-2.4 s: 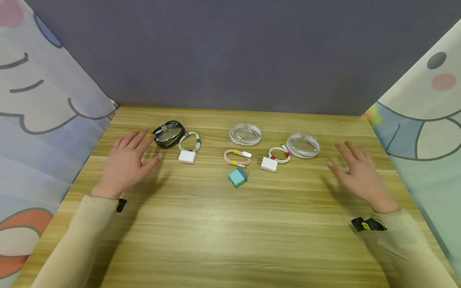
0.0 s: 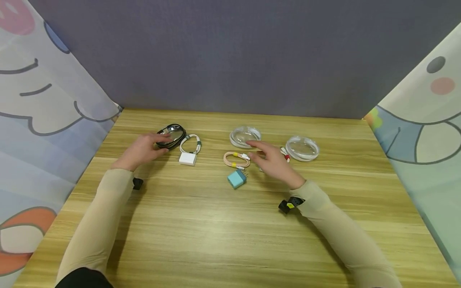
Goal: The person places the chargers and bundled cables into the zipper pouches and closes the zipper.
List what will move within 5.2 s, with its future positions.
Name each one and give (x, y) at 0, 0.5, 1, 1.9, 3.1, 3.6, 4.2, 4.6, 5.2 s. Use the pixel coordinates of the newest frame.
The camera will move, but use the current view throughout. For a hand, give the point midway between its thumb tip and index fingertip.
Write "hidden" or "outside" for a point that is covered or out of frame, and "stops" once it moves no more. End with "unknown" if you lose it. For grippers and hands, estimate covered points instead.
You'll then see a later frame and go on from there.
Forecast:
black-rimmed clear zipper pouch: (171, 136) (170, 141) (169, 143) (168, 147) (168, 148) (168, 149) (169, 150) stops
left hand: (165, 145) (162, 149) (161, 152) (160, 155) (160, 157) (158, 156) stops
right hand: (246, 148) (234, 147) (221, 146) (193, 156) (184, 157) (186, 159) (184, 162) (188, 162) (185, 157)

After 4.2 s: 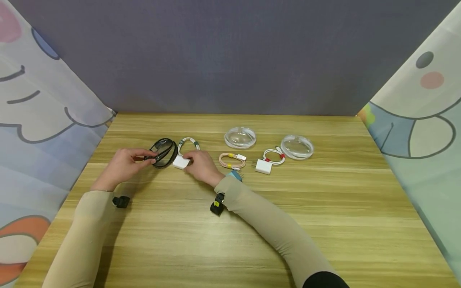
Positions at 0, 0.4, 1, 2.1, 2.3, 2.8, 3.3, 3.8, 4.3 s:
white charger: (181, 162) (183, 164) (179, 161) (168, 162) stops
right hand: (179, 165) (183, 164) (179, 160) (167, 158) (167, 158) (169, 157) (176, 151) (188, 142) (198, 141)

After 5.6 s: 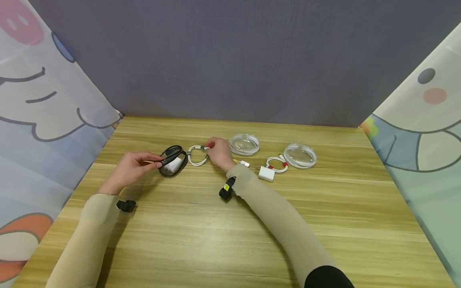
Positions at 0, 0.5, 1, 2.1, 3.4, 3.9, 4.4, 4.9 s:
coiled white cable with gray-green ties: (197, 155) (191, 157) (180, 162) (174, 163) stops
left hand: (157, 163) (156, 162) (156, 161) (157, 161) (165, 166) (163, 162) (170, 170) (171, 173)
right hand: (202, 148) (196, 151) (184, 156) (178, 157) (180, 160) (179, 161) (178, 162) (181, 168)

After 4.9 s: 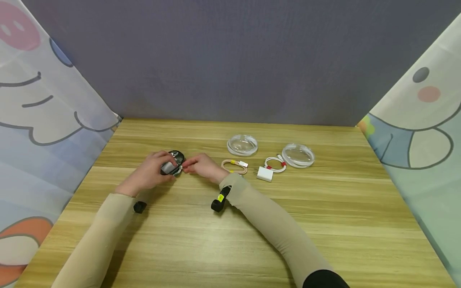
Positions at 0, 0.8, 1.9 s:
black-rimmed clear zipper pouch: (171, 164) (179, 179) (179, 180)
white charger: (169, 167) (176, 181) (177, 181)
coiled white cable with gray-green ties: (174, 166) (181, 181) (182, 181)
left hand: (170, 174) (172, 192) (172, 191)

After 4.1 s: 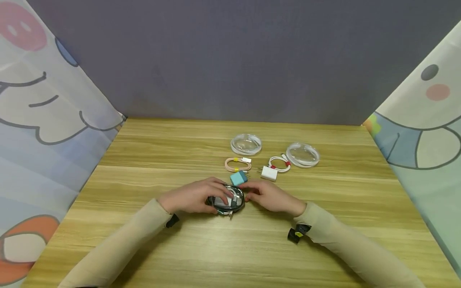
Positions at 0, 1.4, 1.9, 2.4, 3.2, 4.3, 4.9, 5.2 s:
black-rimmed clear zipper pouch: (226, 199) (234, 201) (234, 201) (235, 201) stops
white charger: (224, 202) (234, 201) (234, 201) (234, 201) (234, 199) hidden hidden hidden
left hand: (219, 214) (231, 216) (230, 216) (230, 215) (232, 212) (242, 208) stops
right hand: (241, 195) (246, 195) (249, 198) (256, 206) (254, 215) stops

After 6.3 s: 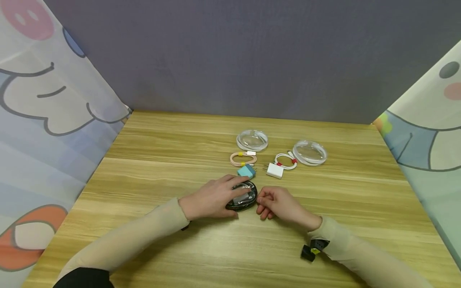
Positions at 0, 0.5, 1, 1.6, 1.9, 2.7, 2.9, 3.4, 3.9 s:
black-rimmed clear zipper pouch: (241, 196) (242, 196) (243, 197) (244, 196) (246, 197) (247, 199) (247, 199) (249, 197) (251, 198)
right hand: (258, 206) (261, 204) (259, 210) (258, 210) (262, 200) (264, 203) (265, 211) (267, 207) (265, 194)

